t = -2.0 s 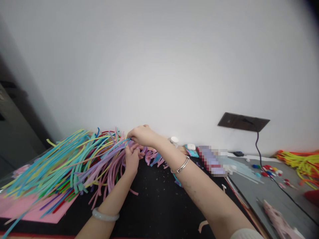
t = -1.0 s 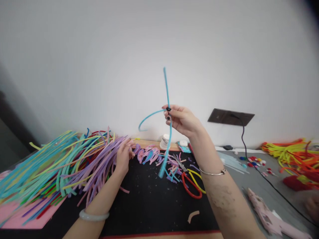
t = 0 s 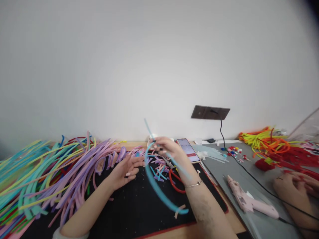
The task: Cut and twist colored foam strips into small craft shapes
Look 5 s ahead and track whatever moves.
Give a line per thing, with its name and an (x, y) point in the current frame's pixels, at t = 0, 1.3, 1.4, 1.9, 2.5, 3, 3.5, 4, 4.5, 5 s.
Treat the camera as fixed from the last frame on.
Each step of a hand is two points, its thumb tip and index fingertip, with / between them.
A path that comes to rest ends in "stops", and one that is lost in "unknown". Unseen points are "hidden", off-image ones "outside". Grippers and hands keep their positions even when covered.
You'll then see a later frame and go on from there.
pair of light blue pipe cleaner strips: (153, 150) (149, 184) (148, 185) (149, 190) (149, 190) (148, 190) (149, 190) (151, 189) (150, 190) (148, 188)
left hand: (133, 154)/(141, 157) (141, 161)/(143, 164) (141, 161)/(143, 163) (138, 158)/(134, 164) (137, 157)/(132, 162) (138, 157)/(133, 162) (137, 157)/(134, 159) (137, 157)/(137, 158) (135, 156)/(132, 162) (127, 153)/(123, 158)
right hand: (159, 141)/(157, 138) (146, 177)/(147, 180) (146, 178)/(146, 183) (141, 180)/(143, 185) (141, 178)/(140, 185) (142, 176)/(141, 182) (142, 176)/(142, 183) (143, 177)/(143, 184) (141, 181)/(141, 189) (144, 186)/(145, 193)

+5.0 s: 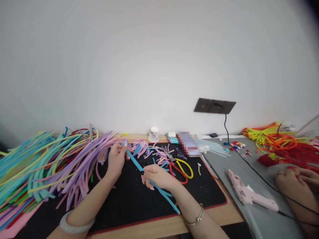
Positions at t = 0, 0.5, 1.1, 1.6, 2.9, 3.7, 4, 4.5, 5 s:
pair of light blue pipe cleaner strips: (148, 178) (149, 162) (147, 156) (142, 158) (143, 163) (142, 161) (141, 164) (145, 163) (152, 156)
left hand: (128, 145)/(124, 149) (123, 142)/(118, 145) (138, 147)/(140, 148) (138, 148)/(138, 152) (139, 150)/(140, 153) (143, 153)/(141, 157) (148, 157)/(144, 163) (149, 157)/(147, 161) (152, 164)/(149, 171)
right hand: (145, 176)/(145, 182) (157, 169)/(161, 175) (158, 166)/(160, 170) (152, 169)/(147, 176) (153, 163)/(153, 163) (149, 171)/(146, 164) (147, 169)/(142, 166) (150, 167)/(146, 169) (152, 162)/(149, 162)

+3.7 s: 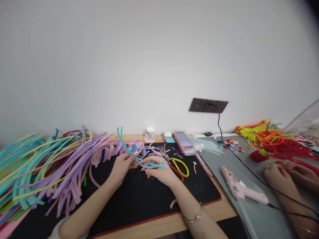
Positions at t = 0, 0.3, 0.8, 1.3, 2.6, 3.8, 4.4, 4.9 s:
pair of light blue pipe cleaner strips: (138, 161) (137, 164) (141, 163) (148, 156) (152, 157) (155, 163) (155, 161) (154, 160)
left hand: (138, 154)/(137, 158) (144, 158)/(140, 164) (145, 158)/(143, 161) (148, 164)/(145, 171) (153, 170)/(152, 175) (155, 182)/(155, 187) (153, 174)/(153, 179) (152, 174)/(153, 179)
right hand: (144, 171)/(142, 164) (143, 169)/(138, 166) (146, 167)/(142, 169) (147, 162)/(145, 162) (150, 157)/(145, 157) (158, 150)/(158, 154) (160, 149)/(160, 152) (160, 150)/(160, 151)

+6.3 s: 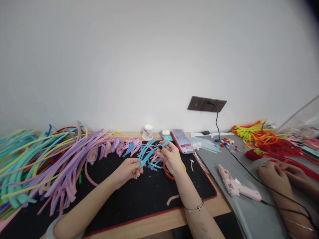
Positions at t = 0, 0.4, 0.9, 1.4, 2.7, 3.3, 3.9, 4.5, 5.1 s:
left hand: (145, 162)/(144, 167) (146, 163)/(143, 170) (146, 164)/(143, 172) (147, 165)/(144, 172) (149, 168)/(144, 175) (148, 167)/(146, 173) (149, 167)/(145, 173) (148, 166)/(145, 172) (149, 174)/(148, 178)

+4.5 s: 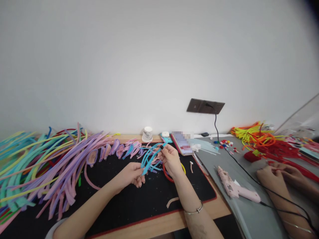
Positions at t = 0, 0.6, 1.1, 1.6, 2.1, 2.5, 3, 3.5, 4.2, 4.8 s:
pair of light blue pipe cleaner strips: (152, 157) (152, 160) (152, 164) (151, 174) (141, 178) (139, 181) (135, 180) (136, 181) (136, 183) (135, 183)
left hand: (148, 168)/(145, 174) (149, 176)/(148, 180) (149, 181)/(150, 185) (151, 173)/(151, 174) (149, 164)/(149, 170) (147, 163)/(149, 169) (147, 162)/(146, 170) (148, 163)/(146, 170) (148, 164)/(148, 172) (148, 164)/(149, 171)
right hand: (161, 147)/(161, 148) (159, 149)/(159, 151) (158, 150)/(161, 153) (153, 155)/(156, 157) (146, 163)/(146, 161) (146, 165)/(150, 166) (146, 162)/(152, 165) (147, 159)/(152, 161) (146, 161)/(150, 161) (149, 157)/(143, 159)

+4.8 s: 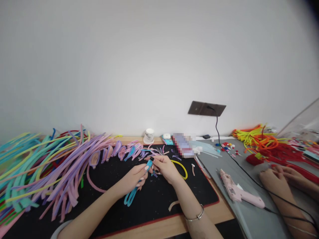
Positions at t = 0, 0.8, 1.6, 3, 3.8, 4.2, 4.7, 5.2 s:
pair of light blue pipe cleaner strips: (137, 186) (135, 189) (148, 166) (152, 161) (158, 166) (156, 164) (149, 172) (151, 170)
left hand: (150, 166)/(151, 174) (151, 169)/(150, 177) (148, 166)/(151, 171) (143, 164)/(137, 170) (152, 180)/(146, 193) (147, 172)/(136, 184) (134, 171)/(119, 182) (141, 157)/(131, 166)
right hand: (151, 159)/(145, 162) (148, 166)/(149, 168) (161, 152)/(164, 156) (165, 148)/(169, 154) (168, 148)/(171, 154) (167, 149)/(170, 154) (167, 151)/(162, 156) (148, 168)/(149, 179)

